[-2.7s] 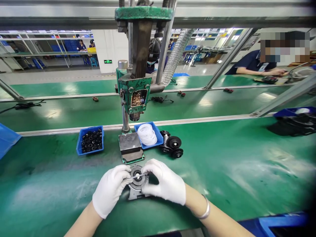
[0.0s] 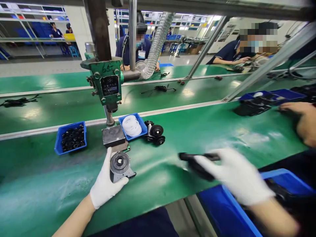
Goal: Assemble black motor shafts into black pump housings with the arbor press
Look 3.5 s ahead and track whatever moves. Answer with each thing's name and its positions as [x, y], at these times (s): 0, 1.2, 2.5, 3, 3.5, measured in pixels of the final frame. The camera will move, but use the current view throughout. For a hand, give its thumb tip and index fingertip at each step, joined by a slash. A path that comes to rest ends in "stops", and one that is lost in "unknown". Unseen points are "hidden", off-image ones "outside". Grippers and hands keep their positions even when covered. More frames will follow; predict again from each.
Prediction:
black pump housing with metal face: [121, 167] [123, 171] [116, 176] [116, 131] [117, 129]
black pump cover with spout: hidden [143, 159] [121, 165] [116, 121] [116, 119]
press lever with red knob: [133, 36] [133, 36] [133, 36] [155, 28] hidden
left hand: [124, 175]/[108, 149] [127, 194]/[120, 155] [121, 181]/[117, 153] [119, 136]/[112, 113] [120, 134]/[113, 113]

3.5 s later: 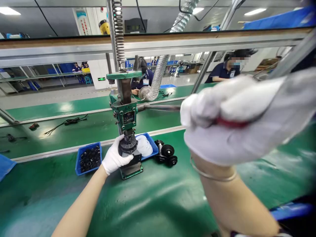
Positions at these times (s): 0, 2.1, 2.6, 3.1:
black pump housing with metal face: [129, 151] hidden [153, 205] [214, 168]
black pump cover with spout: [128, 142] hidden [152, 192] [219, 159]

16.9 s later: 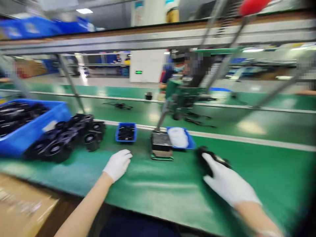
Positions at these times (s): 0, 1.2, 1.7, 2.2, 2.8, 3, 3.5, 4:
motor shaft with black impeller: hidden [163, 161] [163, 164] [162, 162] [164, 168] [166, 169] [163, 175] [164, 164]
left hand: [129, 160]/[132, 157] [163, 167]/[163, 160] [161, 169]/[163, 163] [161, 168]/[163, 162] [159, 170]/[163, 167] [158, 170]/[163, 170] [158, 172]/[156, 172] [133, 132]/[133, 129]

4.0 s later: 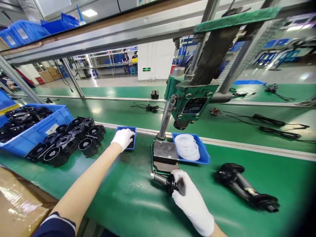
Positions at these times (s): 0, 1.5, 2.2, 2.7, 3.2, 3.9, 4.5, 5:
motor shaft with black impeller: [166, 182] [172, 176] [172, 178] [168, 180] [168, 184] [171, 185] [170, 178] [171, 181]
small black rubber bushing: hidden [149, 166] [147, 169] [153, 171] [152, 177] [155, 178] [155, 169] [155, 173]
black pump housing: [89, 147] [89, 147] [89, 147] [89, 147] [89, 147] [89, 147] [89, 145] [107, 162]
left hand: [132, 138]/[132, 135] [154, 168]/[149, 161] [143, 159]/[148, 163] [151, 166]/[152, 165] [153, 171]/[154, 171] [157, 194]/[156, 161] [89, 150]/[88, 149] [110, 167]/[109, 148]
right hand: [174, 189]/[176, 183] [180, 185]/[185, 179] [177, 184]/[184, 180] [178, 190]/[179, 182] [181, 198]/[184, 190] [181, 192]/[187, 190] [175, 185]/[180, 181] [175, 185]/[180, 181]

